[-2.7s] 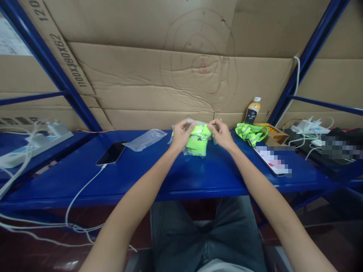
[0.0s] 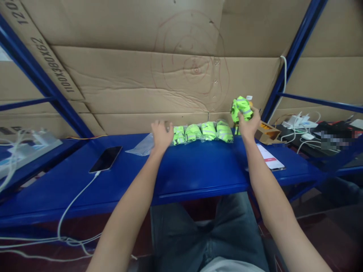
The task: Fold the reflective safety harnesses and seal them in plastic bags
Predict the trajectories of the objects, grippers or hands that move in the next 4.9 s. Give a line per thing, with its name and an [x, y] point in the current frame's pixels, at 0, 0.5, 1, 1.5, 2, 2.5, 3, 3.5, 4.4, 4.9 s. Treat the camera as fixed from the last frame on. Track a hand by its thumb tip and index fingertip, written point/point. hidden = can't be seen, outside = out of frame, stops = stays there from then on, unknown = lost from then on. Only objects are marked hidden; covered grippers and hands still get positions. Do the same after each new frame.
neon green reflective harness: [241, 110] [197, 121] [195, 107] [201, 108] [193, 105] [188, 113] [191, 103] [191, 104] [202, 73] [187, 80]
left hand: [175, 124]/[172, 124] [198, 131]/[198, 125] [184, 131]/[189, 126] [195, 137]/[194, 126] [189, 132]/[189, 129] [187, 130]/[191, 129] [186, 123]/[186, 126] [185, 125]/[187, 124] [195, 117]/[191, 98] [191, 110]/[191, 111]
right hand: [239, 114]/[246, 109] [203, 126]/[205, 113] [199, 133]/[205, 132] [200, 130]/[199, 122] [211, 127]/[210, 121] [198, 138]/[195, 126] [213, 116]/[213, 123] [215, 114]/[215, 119] [204, 104]/[204, 104] [199, 123]/[200, 105]

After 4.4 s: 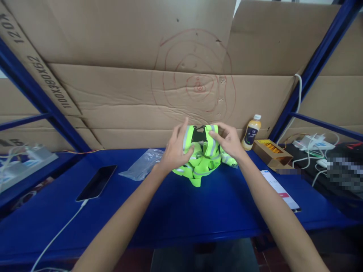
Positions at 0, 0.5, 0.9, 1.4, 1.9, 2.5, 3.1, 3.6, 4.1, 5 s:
neon green reflective harness: [200, 154] [191, 158] [196, 153] [188, 142] [194, 141] [194, 143] [188, 134] [195, 131] [188, 128] [188, 130]
left hand: [196, 144]/[192, 122] [191, 139]/[192, 137] [196, 130]/[199, 134] [195, 125]/[193, 122] unknown
right hand: [206, 133]/[206, 130] [200, 152]/[201, 132] [209, 130]/[205, 126] [204, 127]/[207, 114] [208, 130]/[198, 126] [199, 140]/[195, 130] [196, 137]/[187, 125] [198, 137]/[197, 127] [193, 139]/[186, 129] [188, 135]/[190, 127]

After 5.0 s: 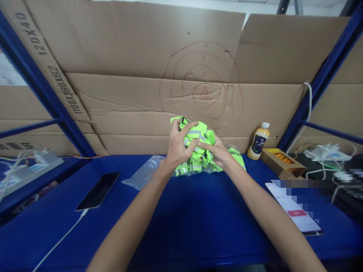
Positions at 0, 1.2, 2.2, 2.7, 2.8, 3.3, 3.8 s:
neon green reflective harness: [196, 138] [195, 145] [195, 145] [196, 148] [198, 148] [204, 147] [198, 150]
left hand: [197, 138]/[196, 124] [200, 135]/[195, 138] [188, 129]/[185, 133] [197, 139]/[203, 133] [200, 141]/[205, 133] [197, 134]/[201, 130] [194, 140]/[196, 145]
right hand: [196, 144]/[197, 135] [202, 129]/[191, 135] [192, 148]/[191, 132] [205, 128]/[196, 138] [205, 129]/[199, 139] [208, 132]/[209, 145] [202, 141]/[200, 141]

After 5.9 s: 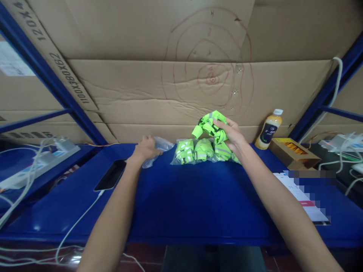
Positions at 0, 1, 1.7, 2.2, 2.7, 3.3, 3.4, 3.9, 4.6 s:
neon green reflective harness: [212, 127] [233, 110] [228, 114] [222, 126] [221, 132] [219, 137] [217, 134] [215, 138] [218, 135]
clear plastic bag: [157, 149] [202, 128] [204, 127] [201, 129] [199, 135] [198, 139] [196, 137] [198, 140] [200, 140]
left hand: [164, 153]/[155, 139] [210, 135]/[204, 108] [215, 140]/[206, 113] [206, 141]/[208, 117] [213, 147]/[213, 121] [213, 150]/[211, 129] [213, 147]/[209, 129] [213, 151]/[213, 127] [208, 142]/[212, 119]
right hand: [211, 121]/[213, 119] [230, 110]/[235, 101] [219, 119]/[229, 105] [218, 132]/[222, 122] [215, 136]/[218, 126] [213, 142]/[213, 131] [212, 138]/[212, 128] [211, 142]/[210, 134] [211, 127]/[212, 125]

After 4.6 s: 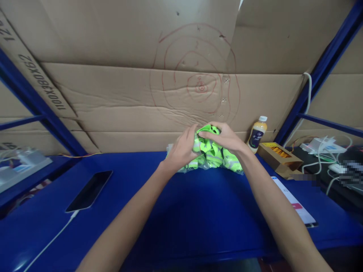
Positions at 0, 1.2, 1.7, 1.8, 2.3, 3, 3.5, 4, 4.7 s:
neon green reflective harness: [208, 141] [204, 147] [204, 141] [203, 142] [199, 141] [197, 141] [197, 125] [190, 125] [197, 138]
clear plastic bag: [189, 147] [188, 151] [188, 152] [187, 153] [178, 154] [161, 165] [140, 164] stops
left hand: [199, 149]/[201, 125] [208, 166]/[201, 118] [208, 157]/[203, 128] [209, 157]/[203, 135] [205, 155]/[194, 126] [193, 156]/[192, 132] [179, 118]/[181, 125] [189, 131]/[181, 109] [198, 132]/[197, 131]
right hand: [201, 134]/[202, 132] [196, 141]/[207, 147] [204, 129]/[212, 138] [201, 132]/[209, 141] [194, 126]/[209, 139] [197, 145]/[197, 139] [201, 132]/[203, 124] [205, 120]/[207, 118] [208, 125]/[201, 127]

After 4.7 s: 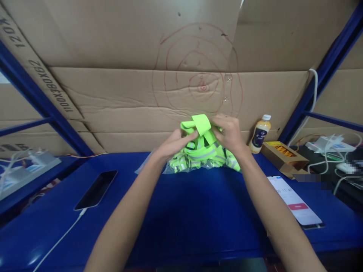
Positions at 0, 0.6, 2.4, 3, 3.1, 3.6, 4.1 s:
neon green reflective harness: [200, 138] [193, 130] [202, 138] [197, 129] [192, 134] [210, 151] [211, 155]
left hand: [202, 132]/[200, 131] [189, 128]/[186, 124] [201, 136]/[206, 135] [173, 117]/[177, 116] [176, 115]/[179, 116] [198, 125]/[193, 125] [193, 129]/[198, 117]
right hand: [211, 124]/[204, 127] [215, 121]/[211, 119] unknown

